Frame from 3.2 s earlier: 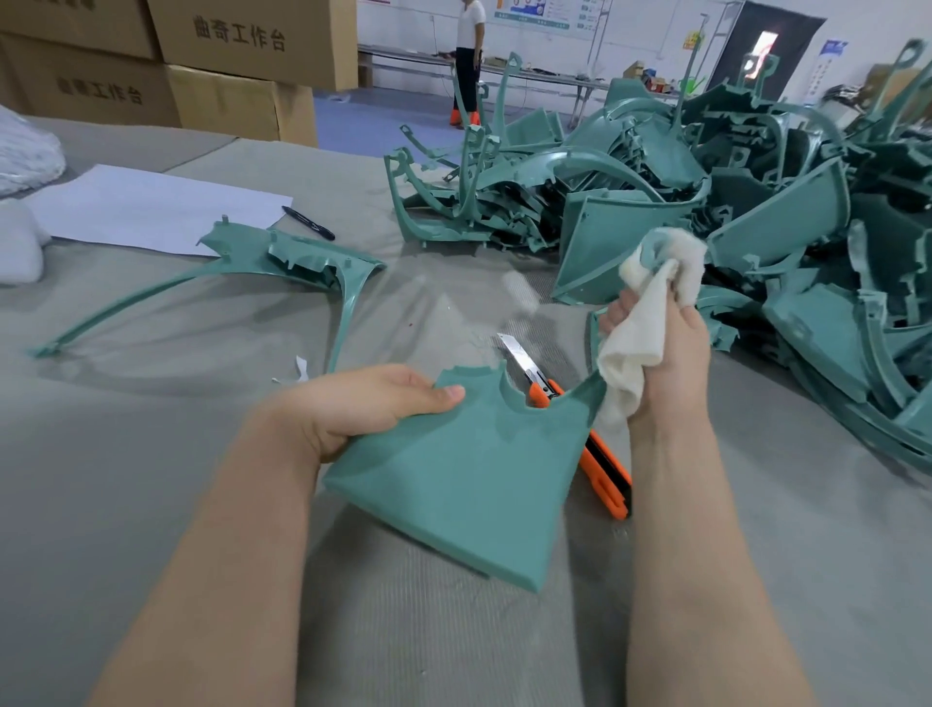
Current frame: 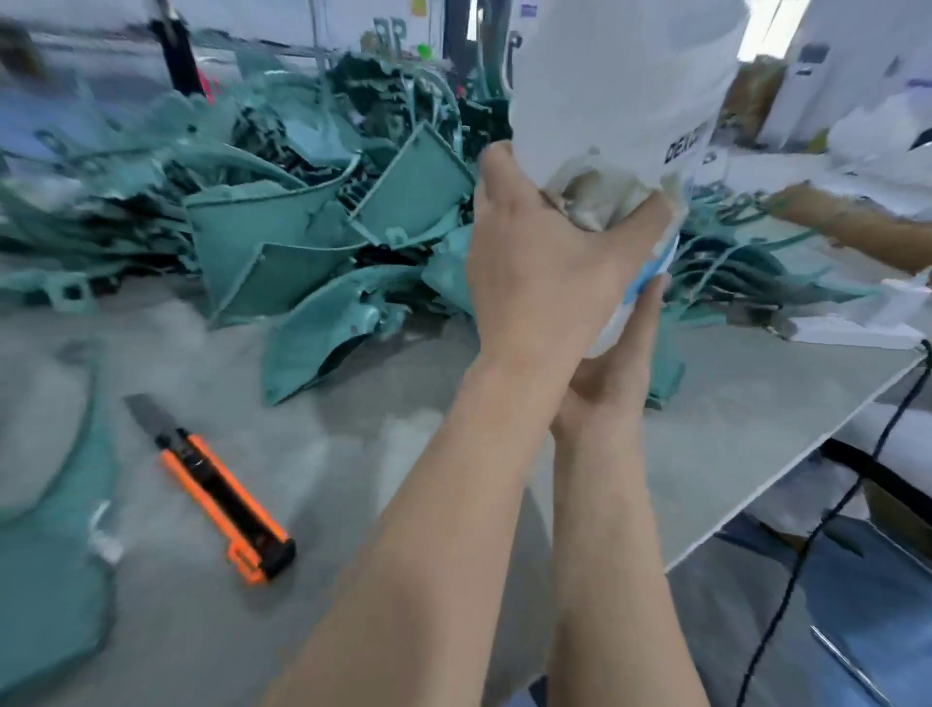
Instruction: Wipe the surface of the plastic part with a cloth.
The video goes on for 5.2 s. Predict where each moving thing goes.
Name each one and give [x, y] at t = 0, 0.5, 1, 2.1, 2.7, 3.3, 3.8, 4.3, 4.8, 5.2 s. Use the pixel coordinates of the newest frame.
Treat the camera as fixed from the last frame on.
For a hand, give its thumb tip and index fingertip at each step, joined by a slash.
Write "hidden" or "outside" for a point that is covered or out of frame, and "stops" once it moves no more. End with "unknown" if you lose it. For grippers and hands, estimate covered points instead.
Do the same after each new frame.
off-white cloth: [604, 197] outside outside outside outside outside outside outside outside outside
white plastic jug with blue label: [619, 124] [10, 106] outside [62, 245] [77, 246] [7, 321] outside outside [7, 350] [8, 351]
left hand: [671, 189]/[554, 160] outside outside outside outside outside outside outside outside outside

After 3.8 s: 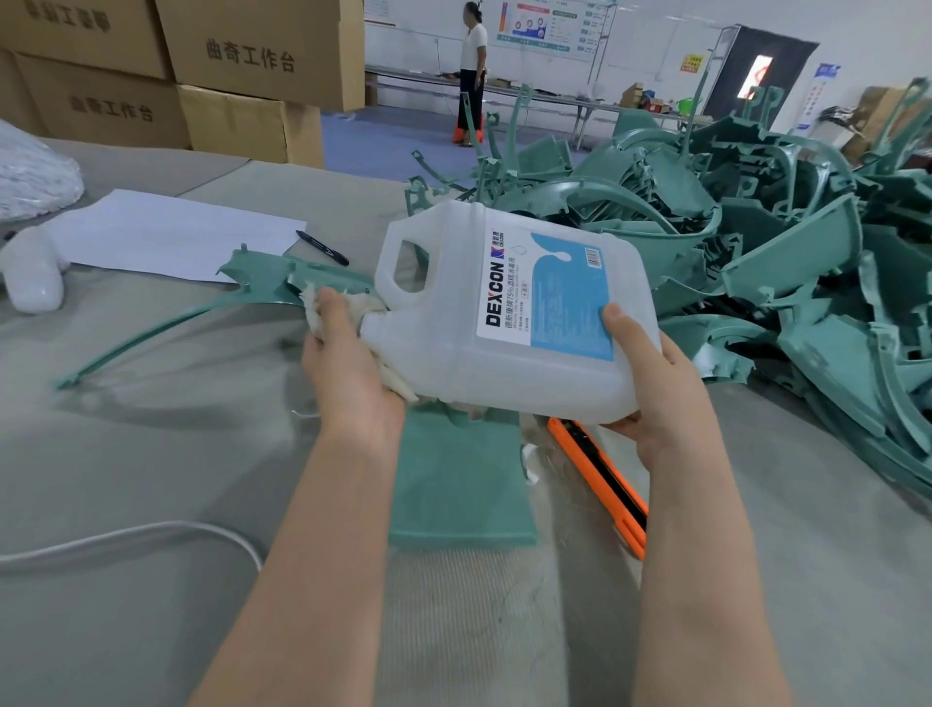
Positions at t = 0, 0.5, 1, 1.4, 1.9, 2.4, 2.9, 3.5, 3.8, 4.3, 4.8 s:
off-white cloth: [354, 313] [352, 321] [370, 328] [370, 328] [372, 332] [363, 303] [698, 379] [759, 386] [459, 303] [339, 305] [617, 254]
white plastic jug with blue label: [517, 313] [518, 313] [537, 313] [537, 314] [541, 314] [520, 315] [835, 335] outside stops
small white jug cap: hidden hidden hidden hidden hidden hidden [419, 342] [419, 342] [465, 325] [585, 280] [851, 179]
left hand: [333, 282]/[367, 297] [332, 317]/[357, 309] [346, 324]/[379, 316] [347, 326]/[380, 318] [351, 327]/[377, 320] [339, 285]/[369, 289] [750, 281]/[741, 337] [782, 349]/[778, 395] [437, 246]/[446, 274] [308, 267]/[330, 295] [622, 210]/[622, 256]
right hand: [606, 310]/[610, 316] [603, 303]/[605, 308] [620, 288]/[640, 302] [618, 290]/[640, 304] [624, 286]/[639, 299] [621, 317]/[608, 346] [853, 447]/[777, 428] [843, 485]/[881, 488] [492, 340]/[486, 325] [397, 344]/[400, 324] [795, 150]/[844, 170]

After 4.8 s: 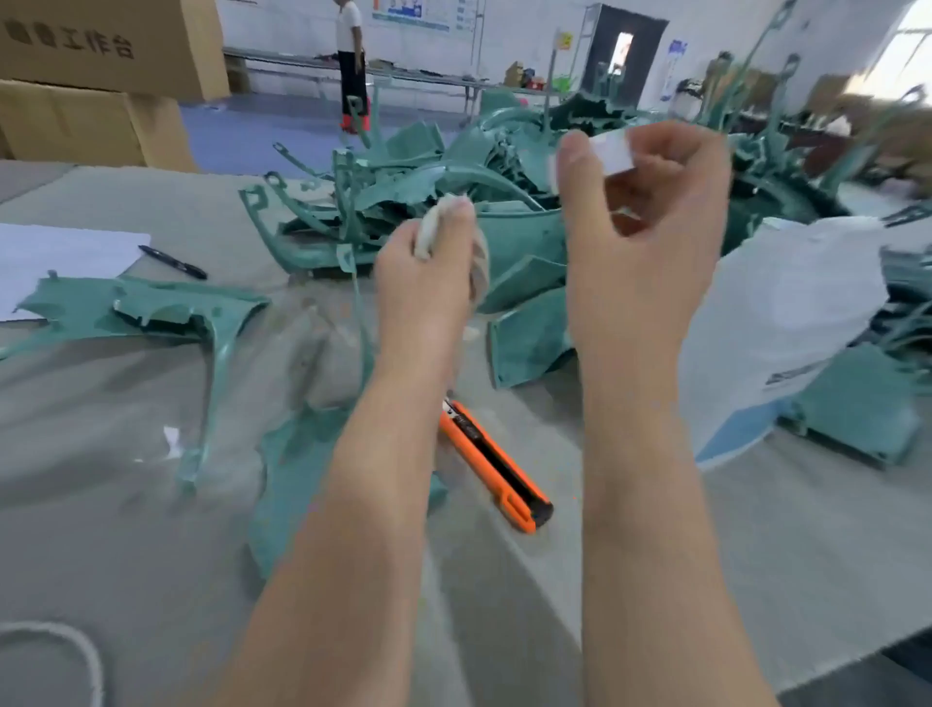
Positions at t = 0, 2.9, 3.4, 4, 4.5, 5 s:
green plastic panel with long prong: [303, 474] [303, 474] [303, 474] [355, 477] [304, 405] [274, 374]
off-white cloth: [459, 241] outside [769, 277] [382, 352] [307, 335] [261, 301]
white plastic jug with blue label: [772, 328] outside outside hidden hidden hidden
small white jug cap: [601, 155] outside outside hidden hidden hidden
left hand: [456, 195]/[463, 242] outside [777, 208]/[816, 309] [309, 415]/[262, 424] [240, 319]/[278, 332] [216, 304]/[288, 307]

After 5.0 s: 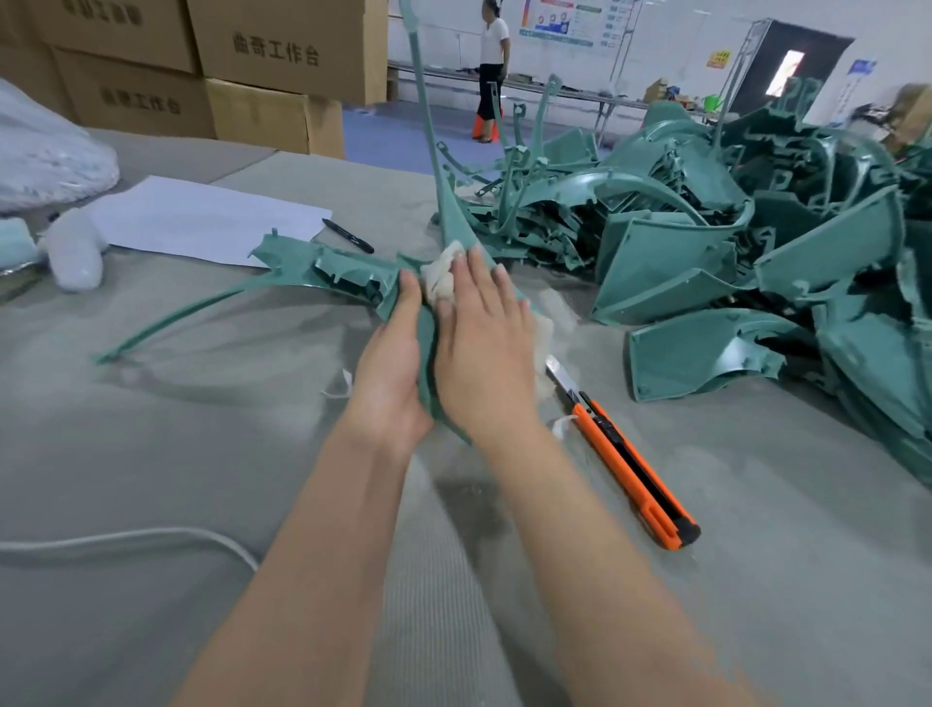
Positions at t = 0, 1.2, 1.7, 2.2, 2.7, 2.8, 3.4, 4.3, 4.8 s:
green plastic panel with long prong: [434, 343] [498, 365] [485, 315] [463, 318] [455, 300] [457, 285] [412, 290] [407, 263] [541, 262]
off-white cloth: [444, 274] [602, 279] [645, 295] [580, 316] [675, 340] [588, 322] [469, 262] [547, 247] [584, 393]
left hand: [412, 270]/[459, 284] [446, 286]/[501, 312] [484, 329]/[483, 295] [464, 325]/[465, 297] [456, 312]/[453, 279] [457, 298]/[446, 269] [438, 285]/[458, 277] [408, 262]/[419, 261] [545, 332]/[478, 212]
right hand: [454, 295]/[467, 247] [598, 297]/[589, 320] [633, 308]/[634, 303] [571, 319]/[569, 308] [699, 319]/[660, 328] [635, 305]/[594, 329] [472, 304]/[460, 291] [541, 262]/[537, 315] [582, 281]/[551, 281]

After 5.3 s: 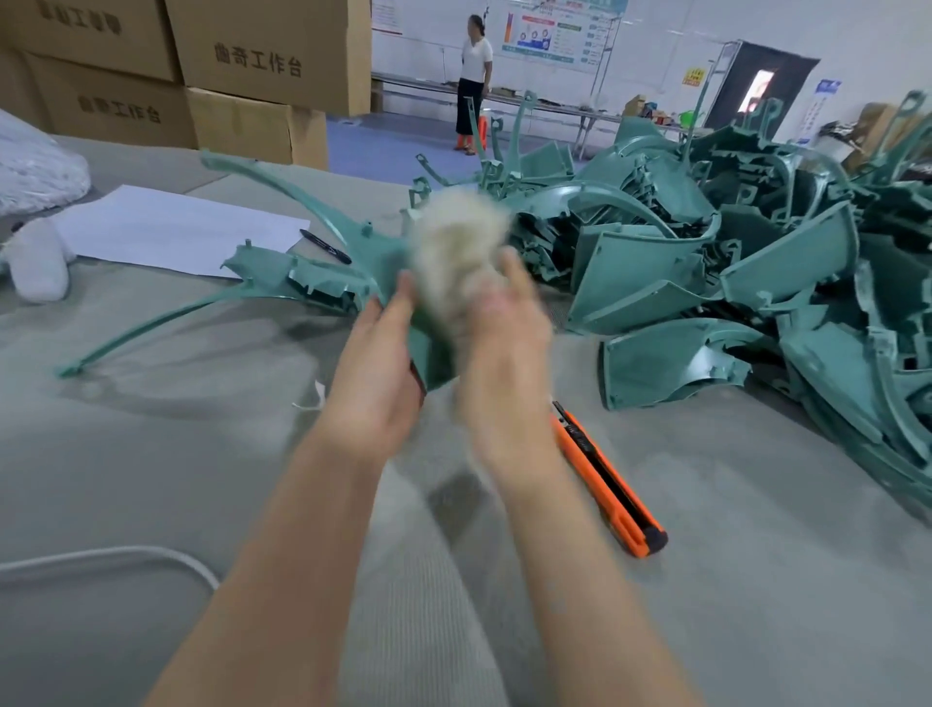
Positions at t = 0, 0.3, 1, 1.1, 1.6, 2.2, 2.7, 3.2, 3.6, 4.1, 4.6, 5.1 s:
green plastic panel with long prong: [408, 292] [473, 276] [420, 319] [471, 291] [480, 365] [463, 311] [419, 305] [451, 291] [438, 309] [373, 284] [406, 290] [446, 330]
off-white cloth: [459, 251] [427, 257] [441, 259] [404, 252] [495, 246] [399, 279] [484, 308] [543, 297] [510, 431] [408, 278] [502, 255] [627, 249]
left hand: [412, 281]/[435, 265] [419, 276]/[458, 276] [417, 287]/[438, 276] [420, 272]/[464, 269] [475, 306]/[469, 347] [374, 262]/[426, 274] [384, 272]/[401, 256] [511, 365]/[510, 291] [445, 306]/[445, 290] [389, 276]/[425, 277] [404, 283]/[434, 271] [441, 335]/[451, 305]
right hand: [478, 292]/[438, 272] [428, 303]/[443, 270] [452, 303]/[459, 261] [399, 310]/[411, 252] [524, 231]/[516, 287] [401, 329]/[415, 271] [484, 339]/[482, 303] [539, 287]/[533, 312] [530, 309]/[504, 338] [392, 312]/[404, 267] [483, 301]/[506, 253] [613, 279]/[627, 249]

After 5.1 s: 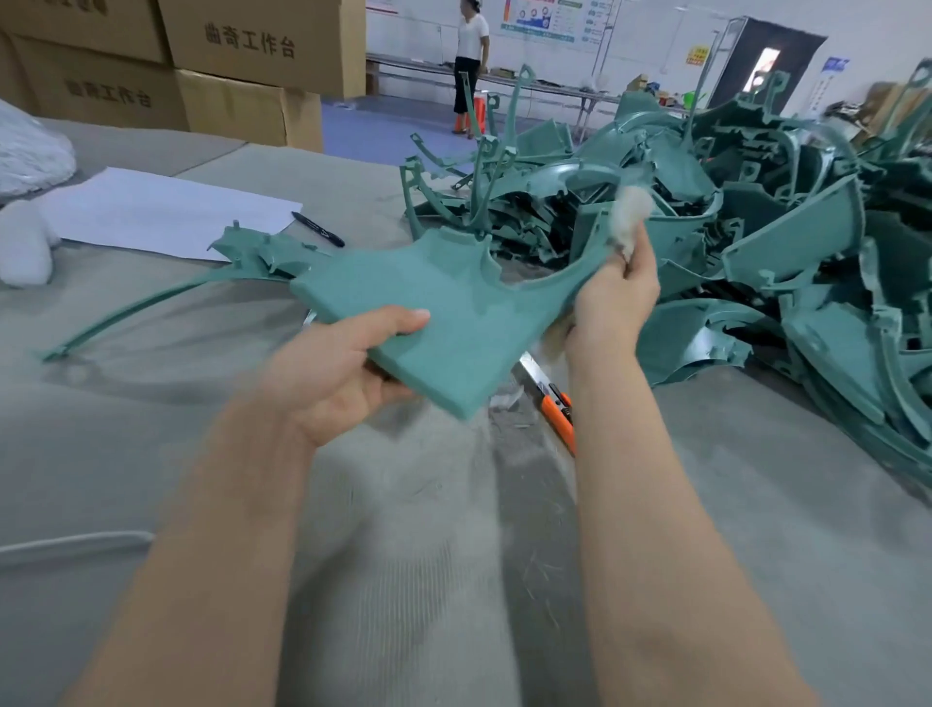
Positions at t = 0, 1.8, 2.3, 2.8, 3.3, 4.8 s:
green plastic panel with long prong: [437, 309] [404, 271] [407, 253] [426, 228] [466, 269] [433, 250]
off-white cloth: [626, 226] [472, 313] [454, 344] [475, 377] [495, 406] [420, 265]
left hand: [432, 314]/[442, 284] [304, 195]/[434, 208] [389, 261]/[412, 251] [422, 264]/[437, 248] [468, 285]/[484, 277] [325, 223]/[448, 241]
right hand: [611, 257]/[626, 227] [472, 321]/[461, 267] [488, 290]/[469, 267] [464, 285]/[458, 294] [562, 250]/[532, 278] [368, 297]/[424, 242]

